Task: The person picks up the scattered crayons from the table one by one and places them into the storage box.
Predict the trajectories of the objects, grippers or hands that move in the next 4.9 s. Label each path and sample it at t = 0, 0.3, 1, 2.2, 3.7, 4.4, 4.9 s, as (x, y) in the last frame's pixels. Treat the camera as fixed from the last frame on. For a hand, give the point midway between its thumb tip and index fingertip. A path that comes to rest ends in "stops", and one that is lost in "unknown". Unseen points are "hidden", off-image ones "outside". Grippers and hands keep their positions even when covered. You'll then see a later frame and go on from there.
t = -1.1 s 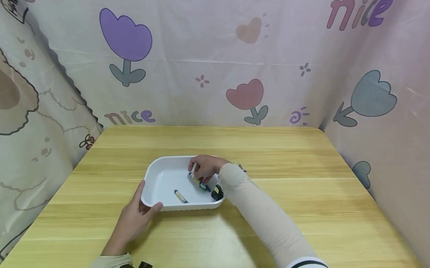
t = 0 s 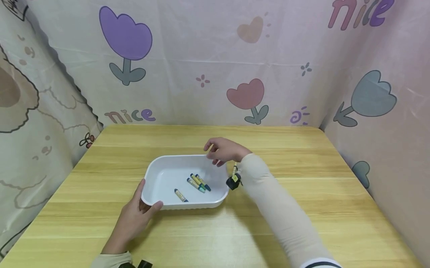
dark blue crayon with yellow wrapper: hidden hidden (248, 180) (250, 177) (227, 163) (212, 165) (204, 170)
right hand: (201, 155) (216, 154) (237, 167) (242, 171) (216, 158) (202, 160) (192, 166)

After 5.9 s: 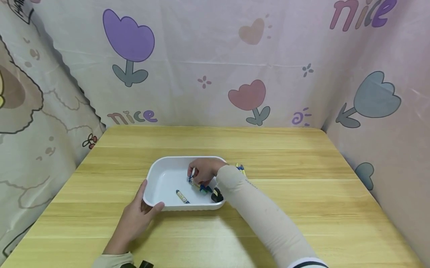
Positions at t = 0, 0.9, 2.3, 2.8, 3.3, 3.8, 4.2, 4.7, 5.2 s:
dark blue crayon with yellow wrapper: (197, 185) (193, 194) stops
navy blue crayon with yellow wrapper: (244, 174) (244, 174) (244, 174) (246, 173) (240, 167) (238, 162) (231, 162) (223, 160) (216, 164)
right hand: (187, 183) (188, 166) (238, 170) (240, 170) (233, 163) (227, 157) (220, 156) (212, 156) (204, 158)

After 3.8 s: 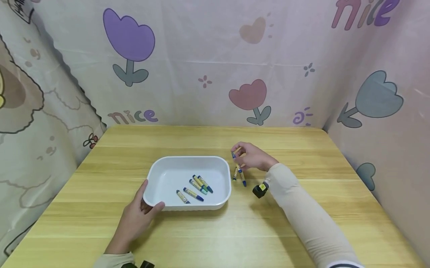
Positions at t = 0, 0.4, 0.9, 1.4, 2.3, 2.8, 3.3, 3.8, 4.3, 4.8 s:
navy blue crayon with yellow wrapper: (239, 162) (232, 162) (224, 160) (216, 164) (200, 173) (198, 181) (194, 188) stops
right hand: (228, 157) (221, 156) (213, 156) (205, 158) (188, 170) (186, 177) (185, 179) (187, 172) (202, 159) (225, 159)

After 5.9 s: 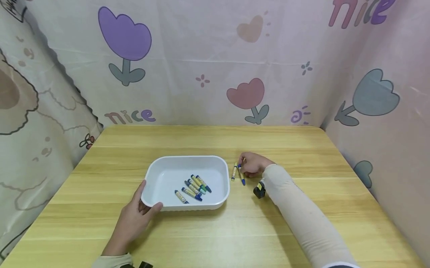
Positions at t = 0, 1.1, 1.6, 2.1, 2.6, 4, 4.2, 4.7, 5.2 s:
bright blue crayon with yellow wrapper: (241, 175) (237, 163) (227, 164) (218, 166) (212, 168) (203, 179) stops
right hand: (236, 170) (227, 158) (217, 158) (208, 161) (201, 163) (192, 177) (192, 176) (194, 162) (211, 155)

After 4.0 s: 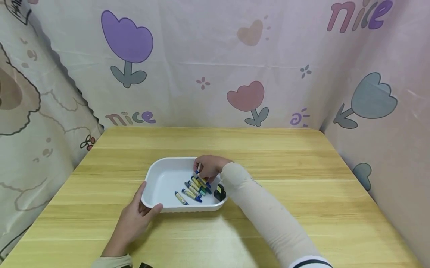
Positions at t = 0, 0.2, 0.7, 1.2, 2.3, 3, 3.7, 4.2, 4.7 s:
yellow crayon with yellow wrapper: (234, 174) (234, 174) (234, 174) (234, 174) (234, 174) (239, 172) (233, 165) (224, 163) (214, 163)
right hand: (192, 178) (192, 177) (194, 163) (211, 156) (230, 168) (231, 164) (223, 157) (214, 156) (204, 158)

